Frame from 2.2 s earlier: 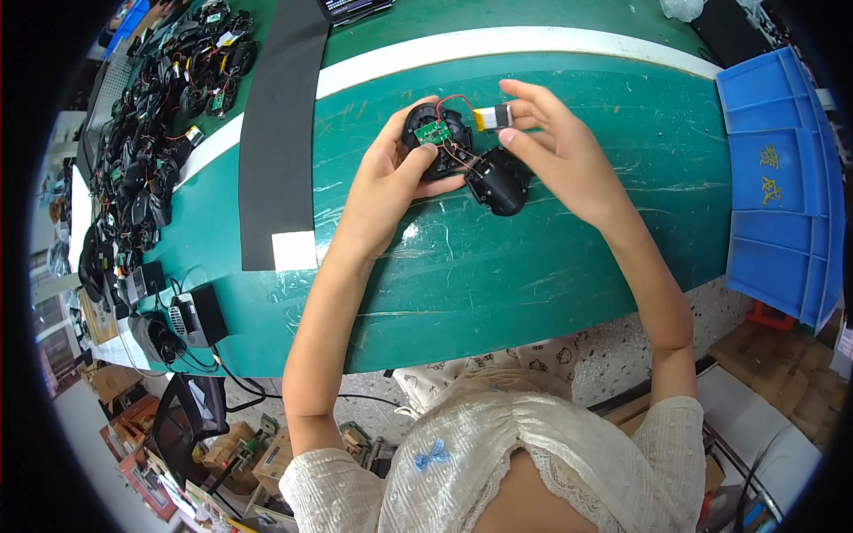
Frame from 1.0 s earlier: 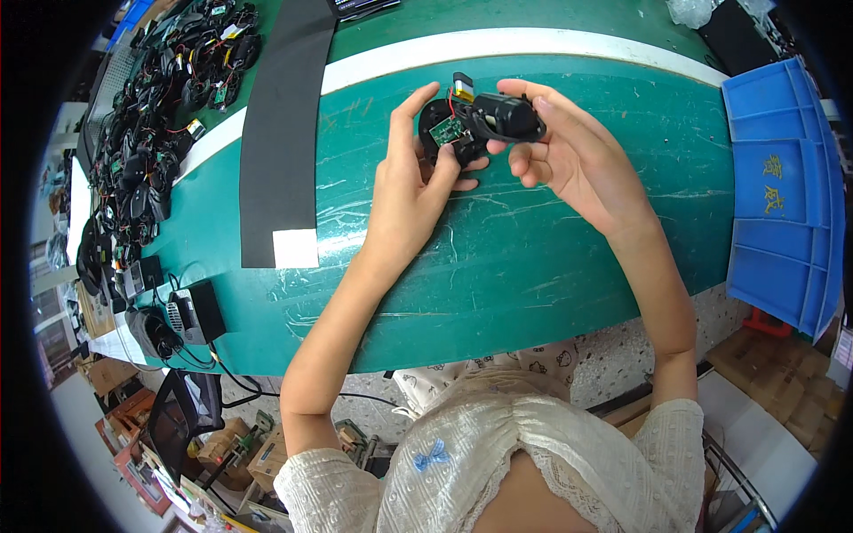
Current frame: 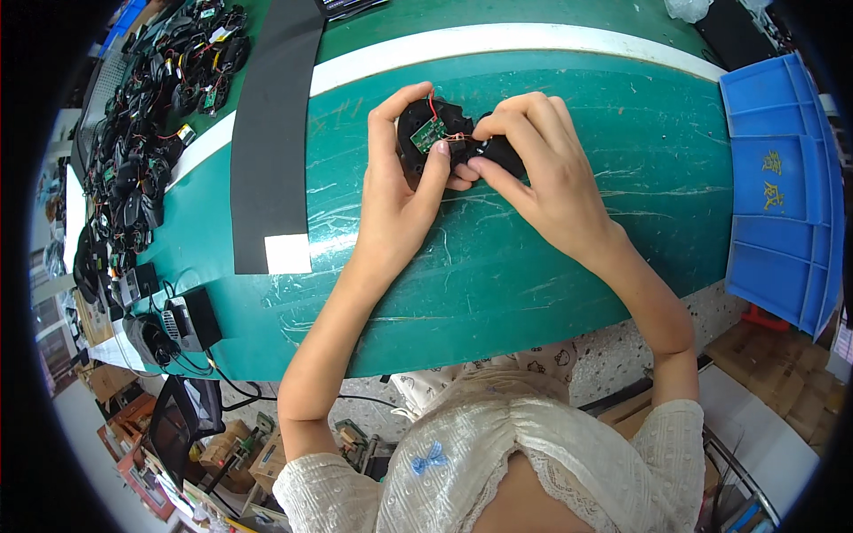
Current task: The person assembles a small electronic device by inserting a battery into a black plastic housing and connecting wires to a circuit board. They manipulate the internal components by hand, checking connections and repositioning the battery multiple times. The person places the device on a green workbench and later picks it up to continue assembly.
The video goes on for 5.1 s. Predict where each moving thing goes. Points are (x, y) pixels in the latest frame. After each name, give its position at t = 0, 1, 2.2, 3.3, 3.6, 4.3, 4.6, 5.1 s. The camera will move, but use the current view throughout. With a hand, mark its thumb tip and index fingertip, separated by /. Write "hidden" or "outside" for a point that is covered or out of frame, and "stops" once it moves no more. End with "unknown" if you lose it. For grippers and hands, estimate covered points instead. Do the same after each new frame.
black plastic housing with green circuit board: (432, 136) (450, 139) (481, 169) (469, 176) (479, 174) (484, 194) (482, 198) (477, 197)
black curved plastic cover: (501, 155) (527, 143) (534, 143) (525, 158) (542, 145) (541, 160) (538, 164) (549, 161)
small silver battery with yellow tape: (447, 92) (467, 96) (451, 117) (451, 117) (440, 135) (441, 149) hidden hidden
left hand: (446, 145)/(425, 88) (443, 150)/(444, 108) (485, 181)/(476, 153) (477, 184)/(455, 170) (470, 181)/(460, 167) (482, 184)/(480, 170) (478, 187)/(476, 174) (484, 183)/(485, 161)
right hand: (478, 169)/(483, 128) (510, 120)/(504, 120) (540, 88)/(519, 145) (536, 98)/(505, 146) (546, 87)/(522, 142) (537, 96)/(514, 149) (534, 102)/(511, 155) (543, 90)/(512, 137)

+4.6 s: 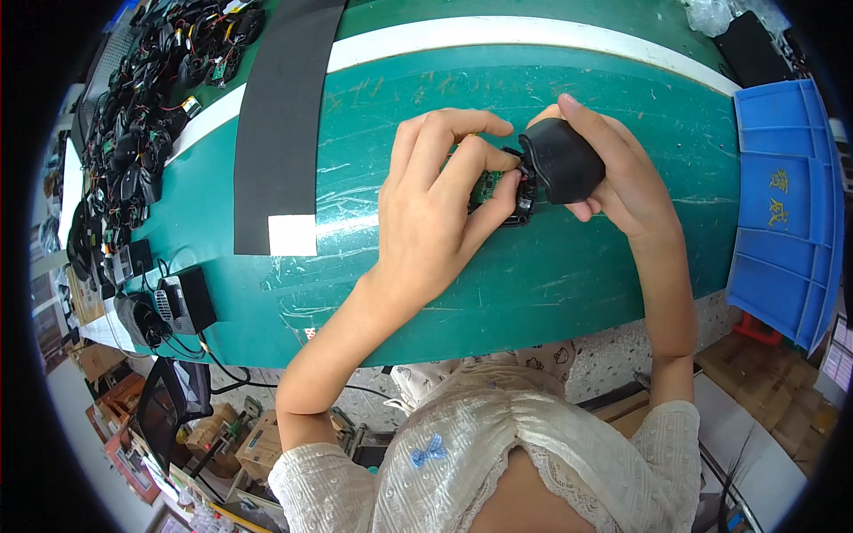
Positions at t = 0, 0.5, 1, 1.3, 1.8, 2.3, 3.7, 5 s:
black plastic housing with green circuit board: (504, 189) (499, 188) (496, 186) (496, 185) (498, 181) (512, 180) (481, 174) (484, 150)
black curved plastic cover: (562, 160) (572, 158) (573, 155) (572, 160) (573, 150) (531, 114) (474, 106) (503, 102)
left hand: (500, 178)/(500, 164) (507, 174)/(510, 152) (509, 175)/(505, 156) (509, 178)/(504, 163) (507, 174)/(508, 145) (506, 156)/(503, 141) (440, 113)/(472, 126) (495, 157)/(484, 110)
right hand: (565, 98)/(535, 148) (572, 87)/(535, 130) (573, 87)/(536, 126) (574, 94)/(534, 133) (597, 88)/(538, 118) (601, 99)/(521, 101) (504, 168)/(497, 130) (533, 136)/(513, 124)

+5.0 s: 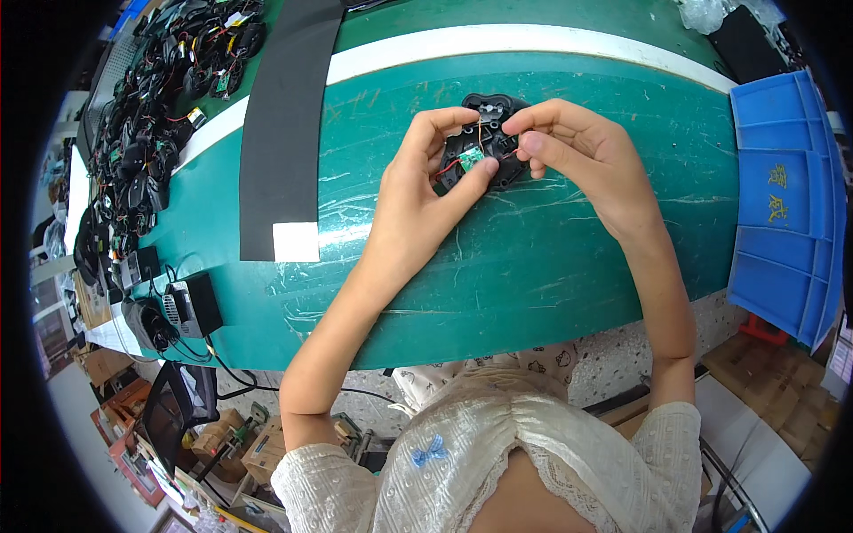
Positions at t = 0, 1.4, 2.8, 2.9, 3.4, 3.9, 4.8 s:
black plastic housing with green circuit board: (477, 157) (475, 153) (477, 158) (475, 151) (463, 137) (471, 154) (462, 153)
black curved plastic cover: (494, 109) (467, 98) (469, 100) (480, 100) (481, 93) (497, 120) (502, 120)
left hand: (488, 164)/(477, 118) (495, 186)/(458, 96) (508, 198)/(452, 106) (506, 193)/(452, 101) (474, 162)/(435, 82) (500, 194)/(453, 101) (483, 181)/(454, 104)
right hand: (523, 142)/(504, 131) (524, 142)/(526, 124) (522, 155)/(531, 130) (522, 153)/(531, 128) (510, 160)/(522, 132) (530, 158)/(542, 123) (507, 168)/(505, 160)

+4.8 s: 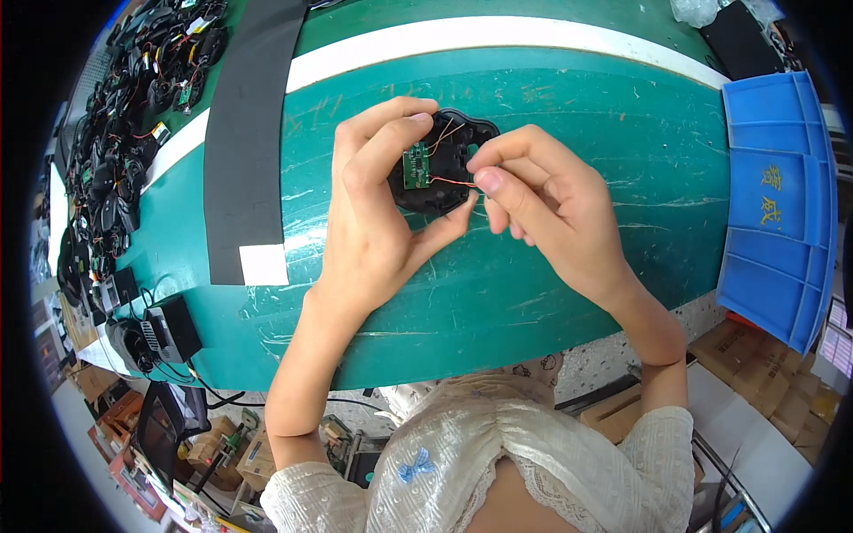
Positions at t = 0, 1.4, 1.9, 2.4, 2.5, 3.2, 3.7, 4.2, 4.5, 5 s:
black plastic housing with green circuit board: (432, 168) (432, 169) (428, 167) (433, 170) (436, 171) (440, 177) (435, 175) (431, 164) (428, 153) (417, 136)
left hand: (457, 193)/(419, 116) (466, 201)/(421, 115) (476, 209)/(410, 107) (476, 220)/(421, 122) (479, 221)/(426, 120) (484, 228)/(430, 121) (482, 231)/(419, 114) (475, 236)/(419, 101) (466, 220)/(416, 90) (454, 193)/(389, 76)
right hand: (483, 183)/(480, 173) (495, 177)/(492, 157) (499, 171)/(496, 147) (501, 178)/(499, 155) (500, 179)/(497, 152) (503, 170)/(487, 155) (503, 185)/(487, 164) (489, 183)/(484, 163) (483, 181)/(479, 151) (471, 168)/(461, 137)

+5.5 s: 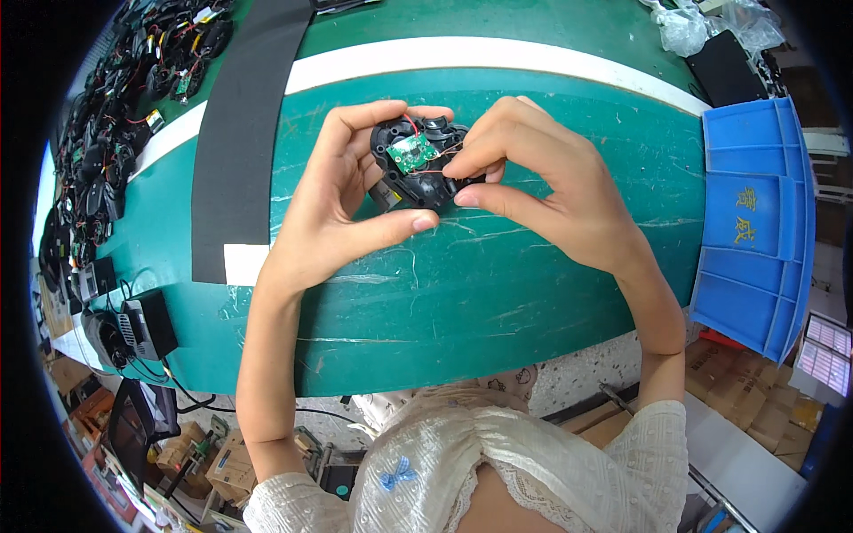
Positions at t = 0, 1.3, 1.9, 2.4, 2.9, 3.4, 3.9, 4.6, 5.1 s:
black plastic housing with green circuit board: (418, 163) (419, 163) (421, 162) (425, 164) (406, 148) (441, 164) (441, 175) (438, 178) (451, 162)
black curved plastic cover: hidden hidden hidden hidden (455, 120) (496, 135) (503, 146) (488, 143) (526, 146)
small silver battery with yellow tape: (385, 196) (384, 202) (416, 210) (413, 215) hidden hidden hidden hidden hidden
left hand: (436, 225)/(409, 104) (439, 225)/(414, 103) (417, 176)/(421, 128) (427, 170)/(427, 136) (425, 172)/(397, 89) (472, 222)/(423, 89) (479, 237)/(430, 116) (474, 258)/(420, 120) (468, 225)/(416, 101)
right hand: (465, 200)/(467, 176) (461, 212)/(458, 186) (443, 195)/(449, 165) (444, 186)/(454, 161) (463, 188)/(491, 130) (480, 193)/(446, 194) (479, 193)/(456, 211) (516, 132)/(454, 151) (522, 149)/(519, 100)

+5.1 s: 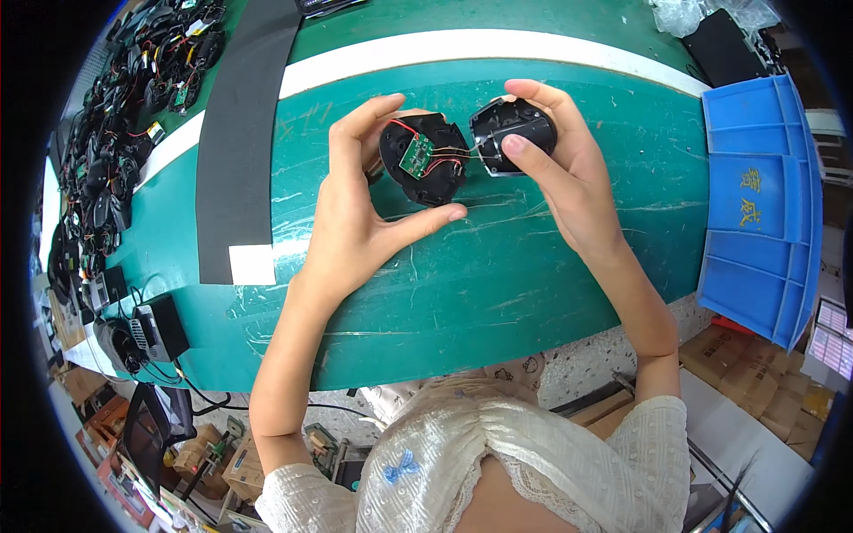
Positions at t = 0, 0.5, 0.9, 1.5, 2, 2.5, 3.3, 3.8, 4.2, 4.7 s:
black plastic housing with green circuit board: (422, 157) (433, 174) (431, 165) (417, 180) (423, 182) (420, 183) (415, 183) (407, 169) stops
black curved plastic cover: (513, 135) (480, 173) stops
left hand: (461, 217)/(400, 98) (453, 200)/(426, 119) (454, 175)/(413, 99) (446, 181)/(405, 108) (453, 183)/(409, 105) (458, 180)/(411, 101) (448, 186)/(414, 106) outside outside (321, 66)/(324, 29)
right hand: (511, 138)/(506, 89) (567, 122)/(548, 111) unknown

